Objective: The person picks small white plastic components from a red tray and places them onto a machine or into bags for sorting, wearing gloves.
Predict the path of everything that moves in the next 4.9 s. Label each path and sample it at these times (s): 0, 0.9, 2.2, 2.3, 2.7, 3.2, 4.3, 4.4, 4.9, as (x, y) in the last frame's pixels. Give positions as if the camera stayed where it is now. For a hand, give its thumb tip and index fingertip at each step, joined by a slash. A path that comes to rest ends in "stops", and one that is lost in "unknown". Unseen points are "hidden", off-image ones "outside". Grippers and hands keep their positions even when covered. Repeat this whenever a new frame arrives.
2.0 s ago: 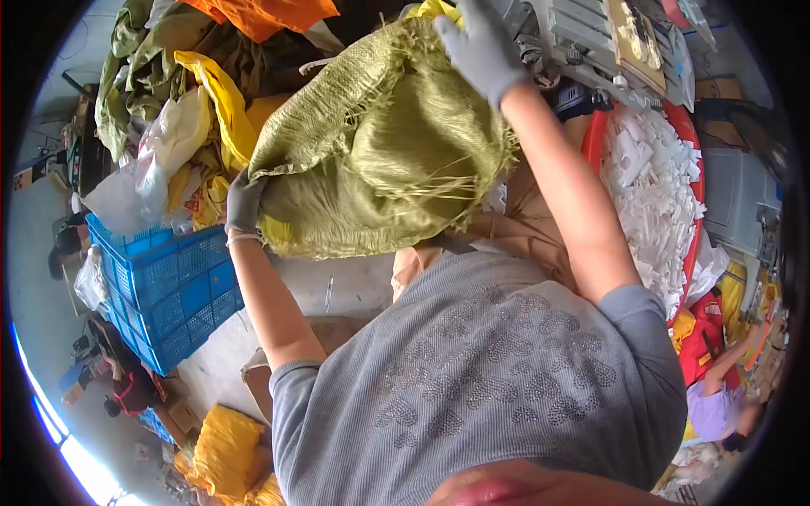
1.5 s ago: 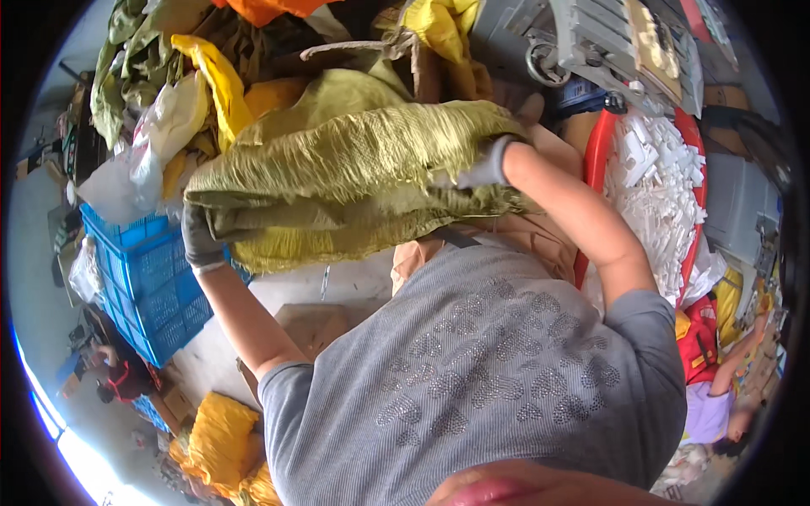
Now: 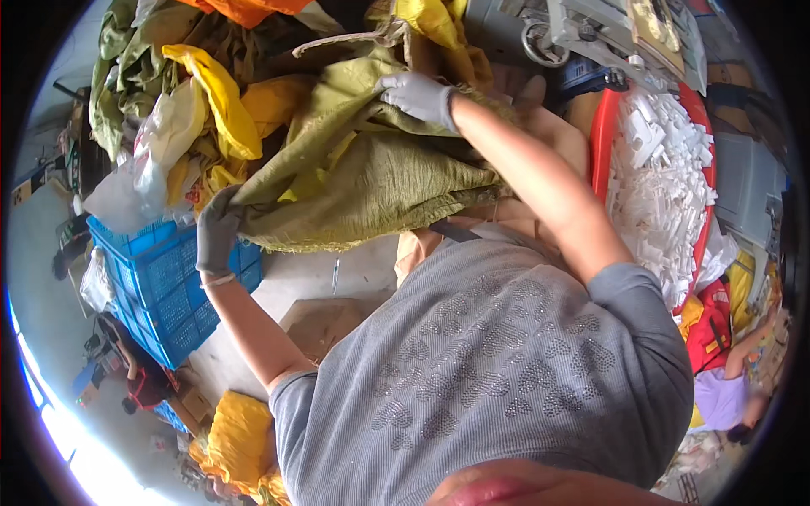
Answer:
green woven sack: (361, 164) (322, 128) (345, 151) (334, 153) (343, 114) (321, 121) (358, 112) (357, 109) (333, 98)
left hand: (236, 205)/(239, 190) (237, 118)/(249, 108) (373, 207)/(354, 179) (368, 211)/(347, 187) (313, 206)/(309, 201) (255, 220)/(245, 205) (282, 157)/(265, 146) (340, 135)/(333, 124) (329, 97)/(326, 84)
right hand: (388, 94)/(368, 91) (317, 111)/(306, 105) (366, 112)/(368, 115) (355, 69)/(347, 74) outside (333, 67)/(304, 69) (415, 146)/(407, 131) (376, 136)/(371, 126) (406, 127)/(401, 118)

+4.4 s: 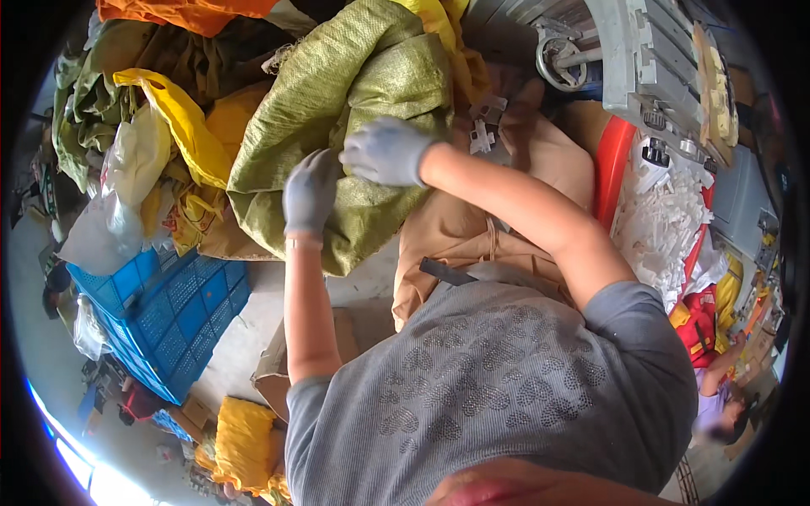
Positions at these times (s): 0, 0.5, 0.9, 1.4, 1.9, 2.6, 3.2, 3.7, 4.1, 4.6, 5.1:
green woven sack: (342, 133) (313, 118) (340, 117) (342, 128) stops
white plastic toy gun shell: hidden hidden hidden hidden hidden hidden (643, 247) (693, 75) (717, 96) stops
left hand: (324, 167)/(314, 153) (307, 120)/(302, 104) (332, 169)/(326, 157) (440, 210)/(439, 194) (478, 243)/(479, 232) (491, 230)/(495, 216) (462, 226)/(465, 214) (460, 233)/(461, 219) (468, 219)/(470, 202) (498, 217)/(498, 205) (502, 200)/(499, 186)
right hand: (366, 170)/(359, 156) (402, 163)/(396, 153) (530, 263)/(529, 250) (631, 174)/(647, 161) (644, 184)/(649, 167) (596, 221)/(620, 211) (644, 251)/(653, 242) (704, 124)/(710, 85) (670, 196)/(691, 187) (627, 342)/(626, 346) (643, 285)/(651, 284)

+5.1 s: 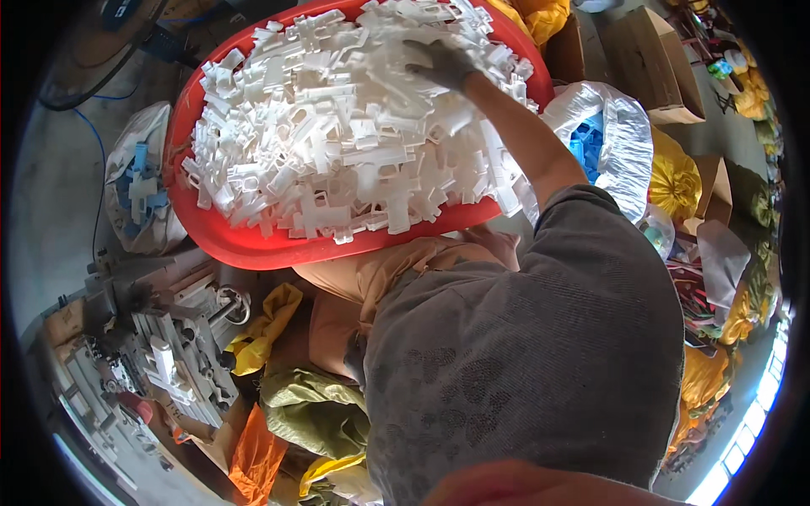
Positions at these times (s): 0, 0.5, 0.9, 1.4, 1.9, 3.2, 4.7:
white plastic toy gun shell: hidden hidden hidden hidden hidden (281, 189) (316, 186)
left hand: (343, 319)/(338, 313) (338, 331)/(335, 325) (352, 331)/(351, 326) (356, 334)/(352, 329) (371, 335)/(365, 329) (347, 350)/(342, 335) (320, 370)/(319, 360)
right hand: (406, 69)/(408, 44) (329, 153)/(305, 125) (505, 180)/(507, 120) (382, 151)/(357, 114) (346, 153)/(315, 142) (305, 181)/(292, 188) (336, 190)/(323, 176)

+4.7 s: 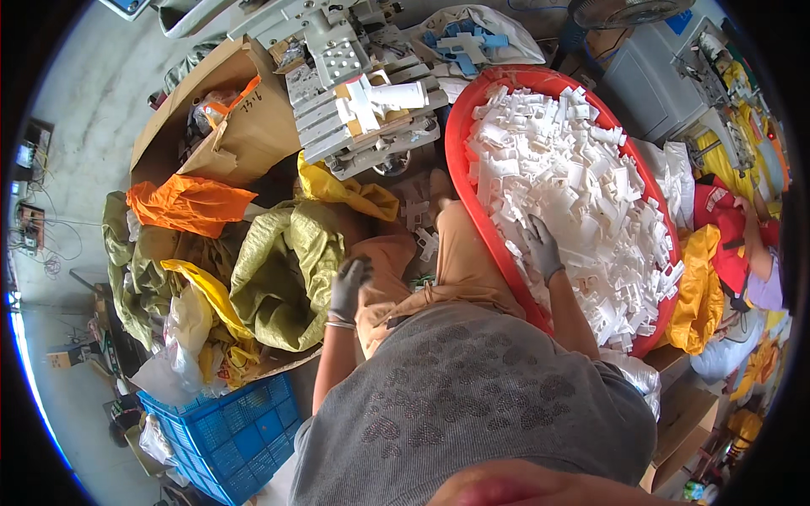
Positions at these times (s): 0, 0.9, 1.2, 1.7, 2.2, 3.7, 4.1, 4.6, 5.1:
white plastic toy gun shell: (380, 99) (379, 97) (326, 88) (270, 263) hidden hidden hidden hidden hidden
white plastic toy gun shell: (519, 213) (531, 174) (462, 89) (378, 92) (378, 97) (378, 97) (379, 93) (262, 241) hidden
white plastic toy gun shell: hidden hidden hidden hidden hidden (543, 191) (531, 128) (370, 99) (372, 101)
left hand: (358, 262)/(365, 258) (346, 120)/(342, 102) (307, 127)/(297, 111) (270, 289)/(261, 282) (287, 289)/(283, 283) (323, 209)/(317, 193) (346, 113)/(340, 96) (264, 267)/(257, 261) (319, 292)/(317, 288)
right hand: (525, 231)/(530, 216) (549, 205)/(545, 188) (487, 121)/(484, 94) (419, 105)/(399, 77) (516, 217)/(498, 202) (560, 214)/(559, 193) (550, 160)/(544, 142) (406, 98)/(393, 87) (531, 172)/(528, 163)

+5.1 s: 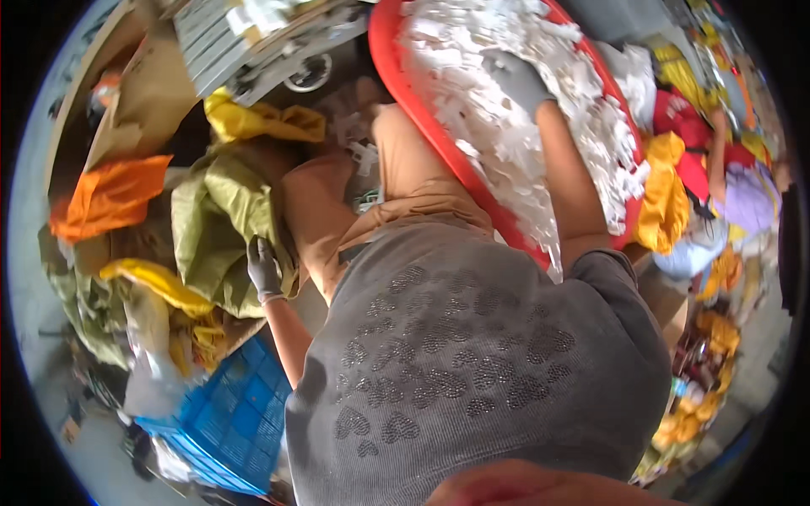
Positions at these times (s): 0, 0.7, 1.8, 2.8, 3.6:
white plastic toy gun shell: (263, 13) (263, 13) (263, 13) (189, 194) hidden
white plastic toy gun shell: hidden hidden (475, 92) (300, 0) (267, 7)
left hand: (260, 238)/(257, 235) (286, 228)/(282, 217) (239, 35)/(229, 12) (193, 229)/(185, 224) (281, 215)/(279, 208)
right hand: (484, 66)/(479, 57) (446, 72)/(435, 57) (487, 112)/(484, 92) (326, 2)/outside (457, 126)/(458, 108)

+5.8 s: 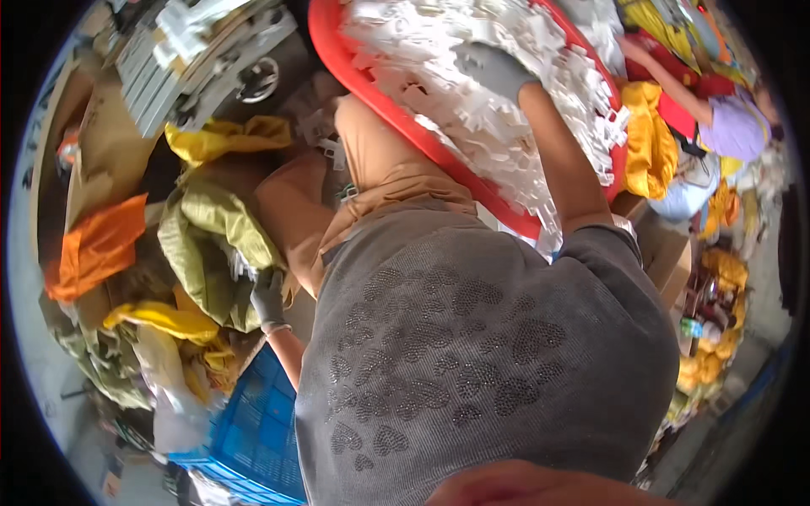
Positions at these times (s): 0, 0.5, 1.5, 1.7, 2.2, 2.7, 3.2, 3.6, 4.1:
white plastic toy gun shell: (192, 23) (192, 23) (192, 23) (192, 23) (192, 23) (187, 260) hidden hidden hidden
white plastic toy gun shell: hidden (450, 101) (453, 73) (462, 67) outside (220, 8) (202, 15) stops
left hand: (277, 271)/(273, 266) (267, 265)/(264, 256) (172, 101)/(157, 86) (186, 59)/(163, 41) (171, 81)/(154, 61) (203, 285)/(191, 284) (274, 254)/(268, 245) (262, 237)/(255, 226) (264, 233)/(256, 221)
right hand: (457, 63)/(452, 51) (453, 83)/(448, 67) (470, 102)/(467, 77) (480, 89)/(479, 71) outside outside (495, 83)/(494, 66) (465, 67)/(468, 44) (484, 80)/(492, 59)

